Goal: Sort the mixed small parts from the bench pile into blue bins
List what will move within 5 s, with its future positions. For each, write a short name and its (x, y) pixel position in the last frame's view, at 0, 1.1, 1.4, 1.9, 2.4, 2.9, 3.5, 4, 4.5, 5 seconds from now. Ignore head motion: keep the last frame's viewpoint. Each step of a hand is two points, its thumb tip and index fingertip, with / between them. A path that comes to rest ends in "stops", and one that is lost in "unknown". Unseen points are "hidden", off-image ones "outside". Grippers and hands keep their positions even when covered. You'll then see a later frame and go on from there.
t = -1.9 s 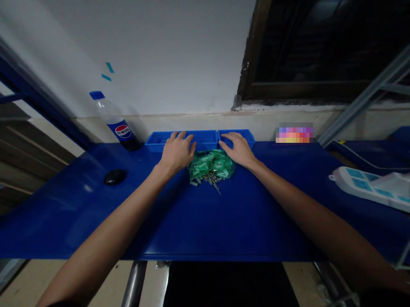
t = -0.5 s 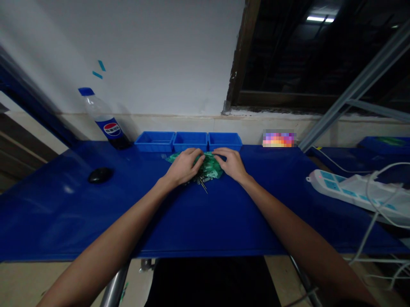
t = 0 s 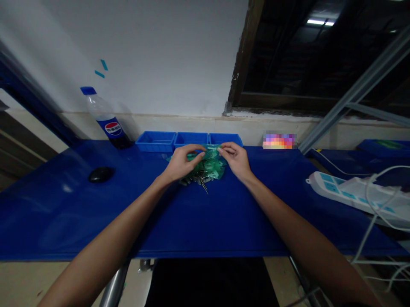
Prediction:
small green plastic bag: (212, 153) (173, 144) (163, 142) (163, 142) (163, 142) hidden hidden hidden hidden hidden
small green plastic bag: hidden hidden hidden (204, 160) (206, 155) (186, 138) (159, 142) stops
small green plastic bag: hidden hidden hidden hidden hidden hidden (185, 160) (185, 159) (203, 158) (205, 153)
left hand: (205, 155)/(207, 151) (175, 140)/(174, 132) (187, 150)/(192, 148) (196, 158)/(201, 152) (203, 151)/(202, 144) (186, 137)/(187, 146) (181, 160)/(187, 156) (178, 156)/(185, 146) (200, 151)/(202, 139) (206, 156)/(201, 162)
right hand: (218, 150)/(219, 149) (217, 155)/(217, 155) (214, 161)/(212, 156) (215, 160)/(213, 156) (210, 160)/(211, 155) (215, 153)/(219, 150) (216, 156)/(215, 154) (216, 154)/(216, 154) (211, 159)/(210, 157) (211, 158)/(212, 155)

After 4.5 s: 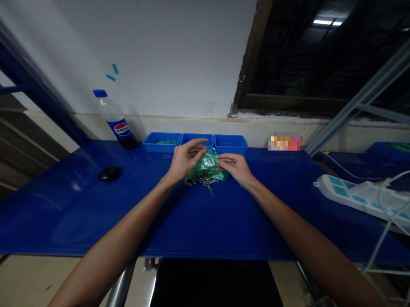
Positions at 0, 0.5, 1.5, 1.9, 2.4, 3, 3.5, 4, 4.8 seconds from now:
small green plastic bag: (209, 159) (212, 154) (164, 141) (164, 141) (164, 141) (164, 141) hidden hidden hidden
small green plastic bag: hidden hidden (212, 163) (213, 162) (216, 156) (194, 142) (163, 142) stops
left hand: (206, 151)/(208, 140) (212, 157)/(207, 163) (202, 156)/(204, 152) (205, 157)/(207, 151) (211, 157)/(210, 157) (191, 142)/(189, 149) (181, 141)/(185, 140) (198, 148)/(201, 149) (212, 158)/(205, 166)
right hand: (217, 159)/(215, 158) (217, 159)/(218, 156) (215, 166)/(212, 157) (218, 160)/(214, 159) (223, 151)/(224, 149) (222, 154)/(221, 156) (217, 163)/(217, 158) (219, 164)/(214, 156) (219, 155)/(219, 148)

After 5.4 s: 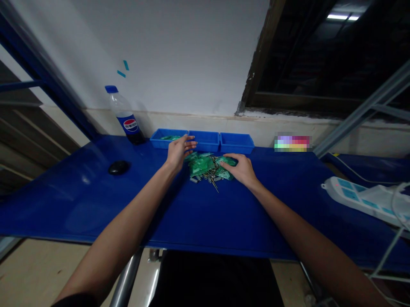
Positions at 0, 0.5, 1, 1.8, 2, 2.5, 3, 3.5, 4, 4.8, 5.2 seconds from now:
small green plastic bag: (227, 161) (224, 153) (219, 155) (170, 138) (170, 138) (170, 138) hidden hidden hidden hidden hidden
small green plastic bag: hidden hidden hidden hidden (225, 168) (223, 159) (187, 131) (171, 138) (171, 138) hidden hidden
small green plastic bag: hidden hidden hidden hidden hidden (227, 174) (227, 174) (228, 171) (223, 159) (172, 137) (172, 137)
left hand: (189, 134)/(194, 139) (212, 145)/(211, 151) (221, 155)/(212, 165) (183, 130)/(189, 134) (194, 131)/(200, 139) (222, 156)/(217, 160) (188, 130)/(192, 139) (206, 141)/(207, 148) (221, 159)/(215, 165) (195, 137)/(196, 138) (207, 168)/(207, 158)
right hand: (221, 163)/(222, 156) (227, 153)/(229, 145) (223, 155)/(226, 143) (226, 162)/(224, 158) (228, 158)/(226, 157) (226, 152)/(227, 147) (222, 163)/(226, 159) (224, 162)/(228, 158) (227, 153)/(231, 152) (214, 166)/(210, 156) (210, 169)/(206, 164)

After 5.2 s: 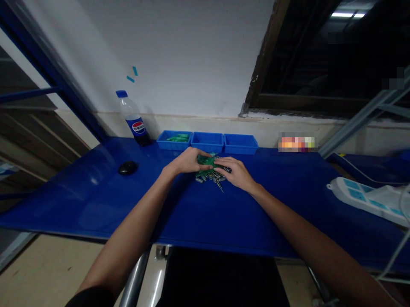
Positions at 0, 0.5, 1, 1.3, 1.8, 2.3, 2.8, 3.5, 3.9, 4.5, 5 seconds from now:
small green plastic bag: (208, 161) (213, 160) (223, 157) (202, 138) (180, 137) (180, 137) (180, 137) (180, 137) hidden hidden hidden
small green plastic bag: hidden hidden hidden (203, 162) (203, 160) (203, 160) (201, 149) (218, 157) (185, 136) (179, 137) (179, 137)
left hand: (211, 168)/(212, 158) (213, 163)/(214, 157) (220, 159)/(213, 165) (197, 135)/(194, 146) (206, 163)/(206, 154) (201, 160)/(207, 154) (202, 142)/(206, 135) (223, 161)/(218, 169) (192, 132)/(196, 137) (208, 163)/(207, 155) (203, 155)/(209, 148)
right hand: (215, 169)/(211, 164) (224, 160)/(219, 161) (230, 150)/(229, 153) (230, 151)/(230, 150) (229, 152)/(228, 151) (229, 152)/(227, 153) (227, 154)/(227, 152) (225, 157)/(228, 152) (231, 152)/(232, 153) stops

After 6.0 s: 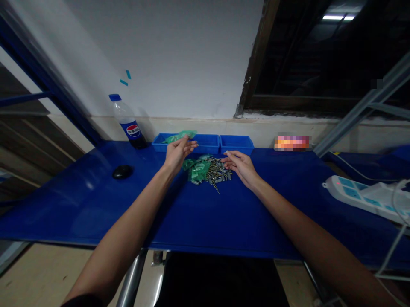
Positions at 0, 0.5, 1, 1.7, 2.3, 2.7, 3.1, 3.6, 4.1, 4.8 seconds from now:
small green plastic bag: (186, 136) (176, 140) (176, 140) (176, 140) hidden hidden hidden hidden hidden hidden
small green plastic bag: (199, 165) (201, 164) (197, 162) (216, 161) (175, 138) (183, 139) (179, 138) (172, 138) (172, 138) hidden
small green plastic bag: hidden hidden hidden hidden (202, 165) (202, 165) (202, 165) (202, 165) (194, 155) (183, 140)
left hand: (191, 134)/(195, 140) (204, 167)/(203, 160) (196, 152)/(201, 149) (217, 162)/(211, 171) (182, 134)/(187, 140) (188, 147)/(185, 145) (187, 146)/(184, 140) (200, 154)/(202, 146) unknown
right hand: (226, 153)/(224, 155) (226, 152)/(224, 155) (226, 152)/(224, 156) (221, 160)/(222, 159) (224, 156)/(224, 158) (225, 154)/(224, 157) (225, 154)/(224, 157) (226, 153)/(223, 157) (226, 154)/(223, 157) (187, 139)/(196, 133)

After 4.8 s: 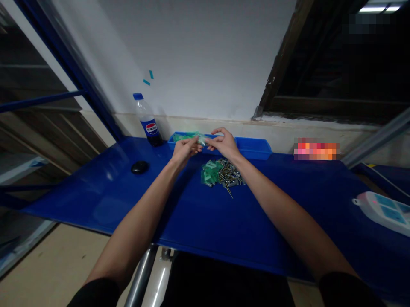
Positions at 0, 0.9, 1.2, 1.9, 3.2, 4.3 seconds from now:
small green plastic bag: (199, 140) (189, 136) (189, 136) (189, 136) hidden hidden
small green plastic bag: (211, 168) (212, 167) (211, 156) (215, 151) (190, 136) hidden
small green plastic bag: (208, 177) (208, 177) (208, 177) (208, 177) (205, 173) (190, 136)
left hand: (201, 135)/(200, 144) (213, 167)/(213, 160) (212, 156)/(210, 145) (211, 151)/(208, 148) (211, 169)/(212, 159) (185, 142)/(191, 140)
right hand: (203, 139)/(212, 134) (219, 143)/(218, 144) (214, 151)/(213, 148) (215, 149)/(217, 147) (220, 140)/(220, 139) (217, 147)/(217, 148)

